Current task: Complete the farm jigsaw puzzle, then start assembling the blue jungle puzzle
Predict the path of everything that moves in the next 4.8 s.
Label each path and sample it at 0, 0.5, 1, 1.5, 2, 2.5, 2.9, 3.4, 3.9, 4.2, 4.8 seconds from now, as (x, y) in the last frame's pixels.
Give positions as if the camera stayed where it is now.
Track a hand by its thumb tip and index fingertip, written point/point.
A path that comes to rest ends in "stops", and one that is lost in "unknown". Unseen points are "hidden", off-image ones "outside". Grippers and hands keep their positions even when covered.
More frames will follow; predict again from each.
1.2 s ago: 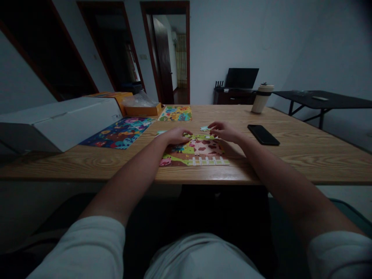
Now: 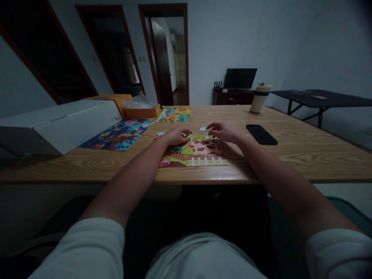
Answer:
pale blue puzzle piece: hidden hidden hidden (225, 130) (226, 129) (225, 129) (225, 130) (222, 130) (197, 126) (197, 130) (209, 131)
left hand: (188, 140)/(192, 135) (188, 137)/(190, 134) (188, 141)/(192, 140) (187, 142)/(192, 140) (192, 147)/(193, 142) (194, 146)/(194, 140) (191, 142)/(192, 141) (188, 135)/(189, 132) (195, 128)/(196, 126) (195, 130)/(198, 128) (192, 136)/(194, 133)
right hand: (209, 133)/(206, 132) (209, 133)/(206, 132) (212, 132)/(209, 130) (225, 127)/(224, 126) (227, 132)/(227, 133) (227, 133)/(227, 134) (232, 136)/(230, 136) (223, 133)/(224, 126) (199, 134)/(198, 122) (201, 129)/(200, 127) (215, 131)/(214, 135)

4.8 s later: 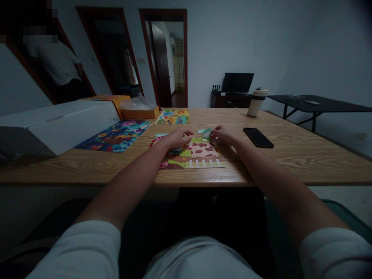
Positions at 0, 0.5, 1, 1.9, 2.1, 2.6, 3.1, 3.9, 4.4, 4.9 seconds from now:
pale blue puzzle piece: (201, 132) (201, 132) (203, 130) (194, 129) (197, 130) (195, 137) (193, 137) (191, 135) stops
left hand: (190, 139)/(192, 135) (190, 132)/(192, 130) (199, 134)/(203, 133) (192, 129)/(192, 128) (193, 129)/(195, 128) (194, 141)/(195, 134) (193, 141)/(195, 133) (185, 138)/(188, 136) stops
right hand: (213, 134)/(212, 138) (209, 135)/(208, 136) (207, 134)/(208, 135) (208, 136)/(205, 135) (208, 137)/(205, 137) (223, 137)/(222, 132) (226, 142)/(224, 134) (225, 141)/(223, 135) (223, 140)/(220, 134) (221, 138)/(218, 132)

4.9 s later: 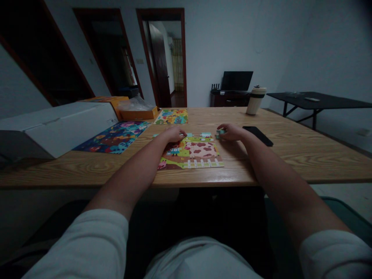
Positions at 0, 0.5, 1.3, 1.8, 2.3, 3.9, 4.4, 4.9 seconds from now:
pale blue puzzle piece: (220, 133) (203, 130) (198, 128) (199, 135) (197, 135) (198, 135) hidden hidden
left hand: (183, 138)/(186, 137) (200, 135)/(201, 128) (193, 127)/(194, 120) (194, 139)/(197, 138) (192, 137)/(194, 137) (197, 143)/(199, 140) (157, 165)/(172, 158) (179, 226)/(170, 209)
right hand: (221, 137)/(217, 131) (206, 131)/(207, 127) (201, 132)/(199, 125) (204, 136)/(203, 137) (203, 138)/(201, 139) (198, 142)/(199, 140) (263, 155)/(249, 144) (229, 214)/(243, 195)

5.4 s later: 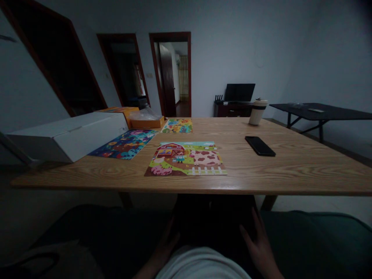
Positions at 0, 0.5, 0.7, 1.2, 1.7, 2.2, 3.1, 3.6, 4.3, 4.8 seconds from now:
farm jigsaw puzzle: (186, 158) (186, 158) (186, 158) (191, 152) (220, 153) (221, 150) (213, 123) (209, 125) stops
blue jungle puzzle: (126, 143) (126, 143) (126, 143) (126, 143) (126, 143) (126, 143) (126, 143) (129, 151) (133, 160) (199, 159)
left hand: (179, 231)/(174, 217) (171, 237)/(182, 224) (164, 160)/(169, 151) (179, 160)/(177, 152) (209, 185)/(206, 185) (216, 178)/(216, 172) (212, 135)/(210, 134) unknown
right hand: (243, 227)/(253, 209) (244, 227)/(254, 210) (244, 228)/(254, 210) (243, 227)/(253, 210) (244, 228)/(254, 212) (242, 227)/(252, 210) (249, 239)/(260, 222) (249, 237)/(260, 220) (243, 230)/(253, 212) (240, 228)/(241, 210)

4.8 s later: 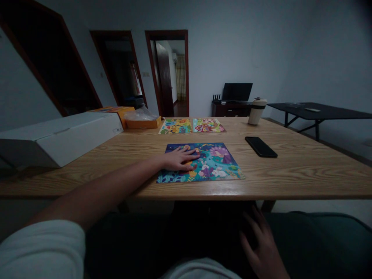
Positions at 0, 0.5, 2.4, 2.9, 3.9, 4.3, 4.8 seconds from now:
blue jungle puzzle: (199, 161) (204, 169) (196, 158) (193, 157) (191, 157) (194, 158) (196, 158)
left hand: (195, 169)/(201, 156) (196, 181)/(206, 164) (191, 165)/(197, 153) (199, 153)/(202, 147) (188, 159)/(194, 150) (187, 166)/(194, 156) (194, 158)/(194, 155)
right hand: (243, 234)/(243, 214) (245, 212)/(228, 210) unknown

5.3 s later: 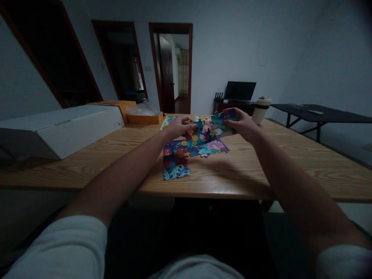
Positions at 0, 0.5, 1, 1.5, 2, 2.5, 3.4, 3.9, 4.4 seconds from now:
blue jungle puzzle: (192, 147) (187, 156) stops
teal and orange puzzle section: (195, 129) (191, 136) (191, 136) (192, 138) (192, 138) (192, 138) (194, 137) stops
teal and purple puzzle section: (224, 121) (217, 133) (219, 133) (218, 132) (214, 137) (211, 141) (213, 137) (215, 133) (218, 138)
left hand: (197, 127)/(194, 126) (191, 131)/(188, 131) (190, 132)/(188, 131) (193, 134)/(190, 133) (192, 134)/(191, 134) (193, 134)/(191, 134) (194, 136)/(192, 136) stops
right hand: (223, 123)/(224, 114) (218, 135)/(217, 129) (219, 133)/(220, 128) (219, 132)/(220, 127) (215, 140)/(213, 137) (212, 141)/(210, 137) (214, 139)/(215, 136) (211, 136)/(210, 136) (216, 138)/(218, 138)

